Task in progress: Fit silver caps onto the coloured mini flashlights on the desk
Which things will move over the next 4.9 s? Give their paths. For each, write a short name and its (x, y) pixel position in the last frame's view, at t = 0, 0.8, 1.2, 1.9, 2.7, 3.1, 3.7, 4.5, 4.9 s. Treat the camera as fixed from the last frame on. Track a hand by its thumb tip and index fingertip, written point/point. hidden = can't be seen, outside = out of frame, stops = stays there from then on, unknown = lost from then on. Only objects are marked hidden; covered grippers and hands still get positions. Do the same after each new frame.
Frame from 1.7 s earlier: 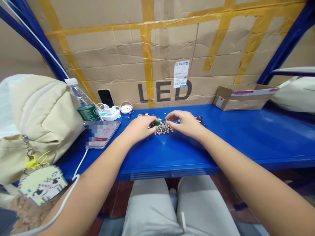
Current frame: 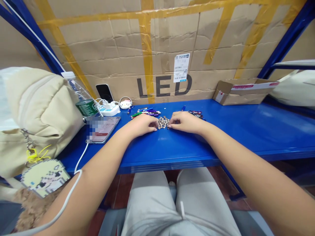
left hand: (155, 129)/(158, 128) (163, 127)/(165, 127) (164, 128)/(165, 127) (165, 129)/(165, 129) (163, 125)/(164, 126) (162, 128)/(165, 128) (158, 125)/(159, 127) (158, 127)/(158, 130) (160, 126)/(161, 127)

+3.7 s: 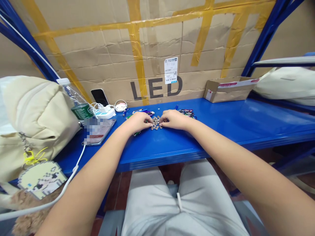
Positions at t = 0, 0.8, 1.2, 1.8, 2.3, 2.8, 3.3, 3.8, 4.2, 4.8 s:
right hand: (162, 124)/(161, 125) (162, 127)/(160, 128) (163, 128)/(161, 128) (163, 125)/(162, 126) (155, 127)/(156, 128) (158, 127)/(157, 127) (158, 126)/(160, 128) (161, 121)/(159, 121) stops

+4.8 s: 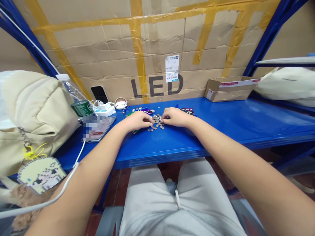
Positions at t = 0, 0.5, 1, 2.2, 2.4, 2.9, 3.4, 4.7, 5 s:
left hand: (152, 125)/(154, 125) (148, 120)/(150, 121) (151, 125)/(151, 125) (145, 120)/(146, 121) (144, 121)/(146, 121) (147, 121)/(148, 123) (147, 123)/(148, 124) (151, 125)/(152, 126) (145, 119)/(149, 119)

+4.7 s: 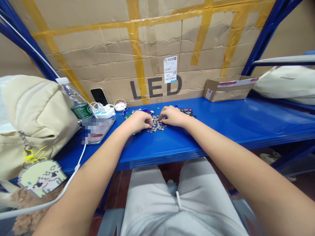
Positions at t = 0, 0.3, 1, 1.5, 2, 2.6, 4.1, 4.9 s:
left hand: (150, 126)/(152, 127) (144, 120)/(148, 120) (148, 124)/(150, 123) (152, 122)/(152, 122) (151, 124)/(154, 119) (147, 119)/(150, 118) (151, 122)/(151, 121) (149, 121)/(150, 121)
right hand: (162, 120)/(159, 121) (161, 121)/(158, 121) (163, 122)/(161, 122) (161, 118)/(159, 118) (161, 120)/(160, 119) (161, 121)/(161, 121) (164, 121)/(163, 120) (166, 115)/(165, 115)

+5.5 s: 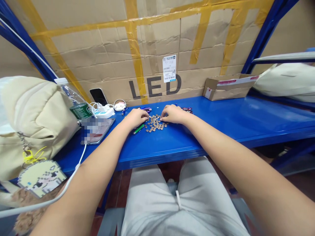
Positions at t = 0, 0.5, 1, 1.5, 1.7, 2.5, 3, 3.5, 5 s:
right hand: (161, 119)/(162, 119) (163, 122)/(162, 121) (166, 114)/(165, 115) (164, 118)/(163, 118) (163, 119)/(162, 118) (165, 113)/(159, 114) (167, 116)/(163, 115) (167, 117)/(160, 118) (160, 118)/(158, 119)

